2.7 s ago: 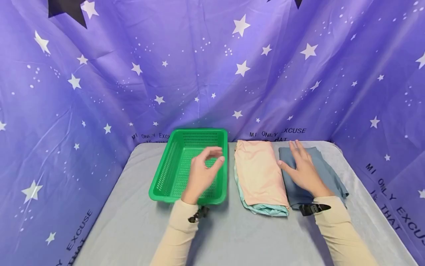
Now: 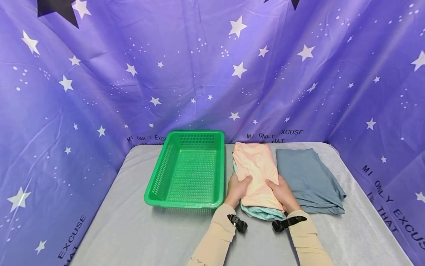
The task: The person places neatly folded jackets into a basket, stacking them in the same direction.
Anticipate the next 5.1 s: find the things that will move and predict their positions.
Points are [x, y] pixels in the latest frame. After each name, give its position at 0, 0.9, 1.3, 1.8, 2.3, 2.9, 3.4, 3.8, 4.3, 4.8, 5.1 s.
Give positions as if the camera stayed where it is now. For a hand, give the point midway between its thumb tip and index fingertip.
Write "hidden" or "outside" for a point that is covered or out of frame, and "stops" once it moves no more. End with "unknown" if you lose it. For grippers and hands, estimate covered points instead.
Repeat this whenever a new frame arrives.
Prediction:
stack of folded pink and mint jackets: [257, 179] [257, 180] [258, 181] [262, 180] [261, 177] [254, 172] [244, 167] [235, 163] [224, 163] [212, 162] [205, 163]
right hand: [274, 176] [273, 176] [276, 175] [280, 171] [278, 167] [272, 161] [261, 156] [252, 152] [240, 152] [228, 152] [221, 153]

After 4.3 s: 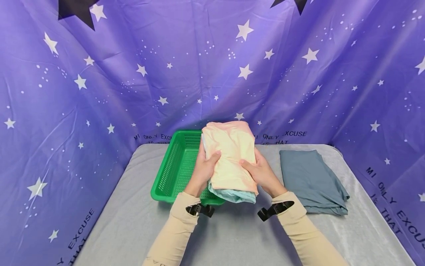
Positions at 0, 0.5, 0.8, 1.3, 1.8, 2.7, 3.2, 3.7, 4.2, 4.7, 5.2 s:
stack of folded pink and mint jackets: [230, 160] [218, 159] [211, 160] [203, 164] [202, 164] [202, 162] [201, 163] [201, 164] [200, 168] stops
left hand: [213, 142] [202, 141] [196, 141] [191, 144] [190, 145] [192, 146] [193, 148] [194, 150] [189, 152] [194, 158] [198, 164]
right hand: [245, 151] [233, 151] [226, 151] [217, 154] [216, 154] [216, 152] [217, 152] [216, 154] [215, 160] [212, 170] [211, 179]

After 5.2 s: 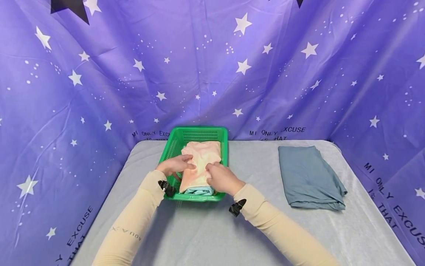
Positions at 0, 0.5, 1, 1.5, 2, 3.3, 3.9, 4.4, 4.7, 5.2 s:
left hand: [196, 161] [190, 169] [198, 176] [199, 180] [199, 180] [249, 161] [279, 179] [285, 182] [289, 181] [292, 180]
right hand: [209, 177] [209, 182] [212, 190] [213, 194] [213, 192] [275, 169] [328, 175] [350, 181] [346, 181] [338, 180]

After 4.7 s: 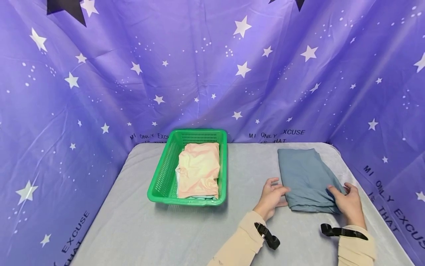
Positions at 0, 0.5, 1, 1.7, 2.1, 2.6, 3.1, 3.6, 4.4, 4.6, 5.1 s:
folded blue-gray jacket: [310, 180] [309, 180] [306, 180] [306, 181] [305, 181] [304, 181] [304, 179] [304, 176] [291, 171] [288, 169] [283, 164]
left hand: [289, 184] [292, 183] [294, 182] [292, 182] [292, 182] [291, 183] [291, 181] [290, 177] [278, 171] [276, 170] [270, 166]
right hand: [346, 184] [338, 183] [330, 187] [328, 190] [328, 190] [327, 189] [326, 187] [323, 185] [310, 178] [306, 176] [302, 170]

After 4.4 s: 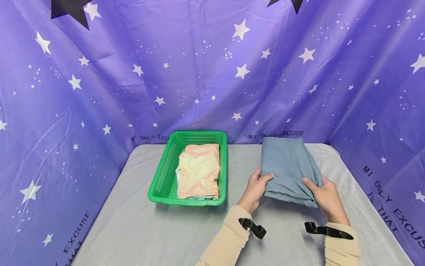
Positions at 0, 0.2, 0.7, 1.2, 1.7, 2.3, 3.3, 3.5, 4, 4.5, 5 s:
folded blue-gray jacket: [290, 171] [287, 169] [282, 164] [274, 161] [266, 159] [248, 156] [219, 158] [214, 158] [207, 158] [203, 160] [199, 163]
left hand: [277, 171] [275, 170] [269, 166] [261, 162] [250, 160] [232, 155] [202, 159] [199, 156] [192, 159] [188, 161] [184, 161]
right hand: [309, 178] [306, 176] [301, 170] [292, 167] [283, 165] [266, 162] [236, 169] [233, 169] [225, 167] [222, 166] [221, 165]

